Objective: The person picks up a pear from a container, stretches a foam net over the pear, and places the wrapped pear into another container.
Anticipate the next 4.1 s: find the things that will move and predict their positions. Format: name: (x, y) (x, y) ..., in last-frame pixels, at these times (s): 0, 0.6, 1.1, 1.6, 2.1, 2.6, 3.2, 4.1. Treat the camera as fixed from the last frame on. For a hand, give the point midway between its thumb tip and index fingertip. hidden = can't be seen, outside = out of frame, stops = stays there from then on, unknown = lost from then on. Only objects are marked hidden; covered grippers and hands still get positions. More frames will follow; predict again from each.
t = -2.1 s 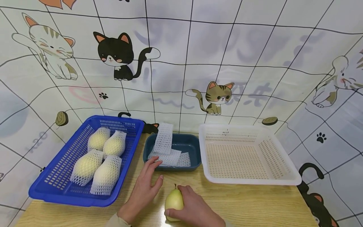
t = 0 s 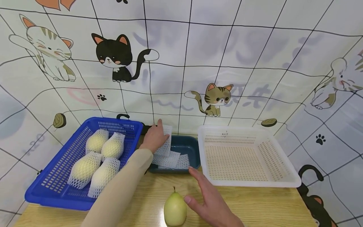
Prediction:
white foam net sleeve: (164, 141) (166, 135) (167, 140) (172, 152) (174, 159) (182, 159) (182, 162) (180, 167)
left hand: (165, 127) (164, 119) (162, 123) (165, 133) (170, 138) (173, 144) (180, 164) (178, 168)
right hand: (190, 183) (188, 179) (184, 175) (184, 169) (183, 170) (188, 164) (186, 162) (186, 166)

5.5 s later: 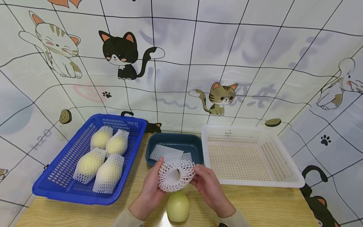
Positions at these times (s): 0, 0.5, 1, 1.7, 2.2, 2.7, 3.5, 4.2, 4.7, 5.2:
yellow-green pear: (178, 207) (178, 207) (178, 207) (178, 207) (178, 207) (178, 207) (177, 208) (177, 208) (178, 202) (179, 197)
white foam net sleeve: (176, 175) (179, 171) (178, 173) (178, 175) (178, 178) (179, 179) (180, 183) (179, 186) (179, 183) (179, 182)
left hand: (169, 156) (168, 173) (168, 177) (170, 179) (172, 183) (171, 182) (177, 202) (180, 203) (180, 198) (179, 196)
right hand: (193, 169) (193, 172) (191, 180) (189, 183) (189, 185) (190, 187) (185, 202) (181, 205) (184, 199) (186, 197)

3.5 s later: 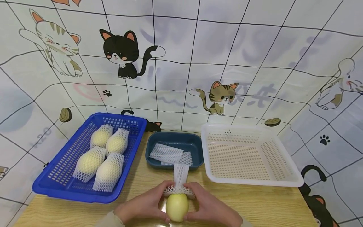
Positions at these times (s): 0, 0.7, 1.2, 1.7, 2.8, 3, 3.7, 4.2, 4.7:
yellow-green pear: (177, 206) (177, 206) (178, 200) (179, 196) (180, 196) (178, 198) (178, 199) (179, 194) (180, 192)
white foam net sleeve: (180, 182) (179, 185) (179, 182) (179, 181) (180, 188) (179, 190) (178, 191) (179, 189) (180, 188)
left hand: (177, 201) (180, 202) (180, 197) (179, 195) (179, 194) (180, 196) (180, 197) (181, 195) (177, 194)

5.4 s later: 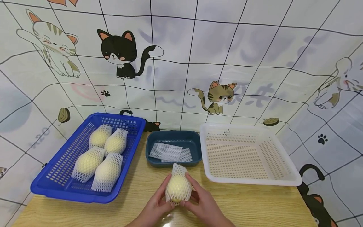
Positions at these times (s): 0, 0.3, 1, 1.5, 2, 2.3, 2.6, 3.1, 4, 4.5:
yellow-green pear: (179, 189) (175, 189) (171, 185) (174, 185) (177, 186) (173, 187) (172, 186) (154, 176) (97, 145) (103, 137)
white foam net sleeve: (179, 185) (176, 185) (171, 184) (173, 185) (177, 186) (173, 186) (172, 186) (155, 174) (99, 143) (104, 137)
left hand: (175, 189) (176, 190) (174, 186) (175, 188) (172, 180) (173, 178) (175, 180) (157, 171) (102, 143) (104, 138)
right hand: (184, 187) (184, 191) (181, 196) (188, 180) (187, 180) (187, 179) (187, 179) (183, 176) (130, 187) (121, 192)

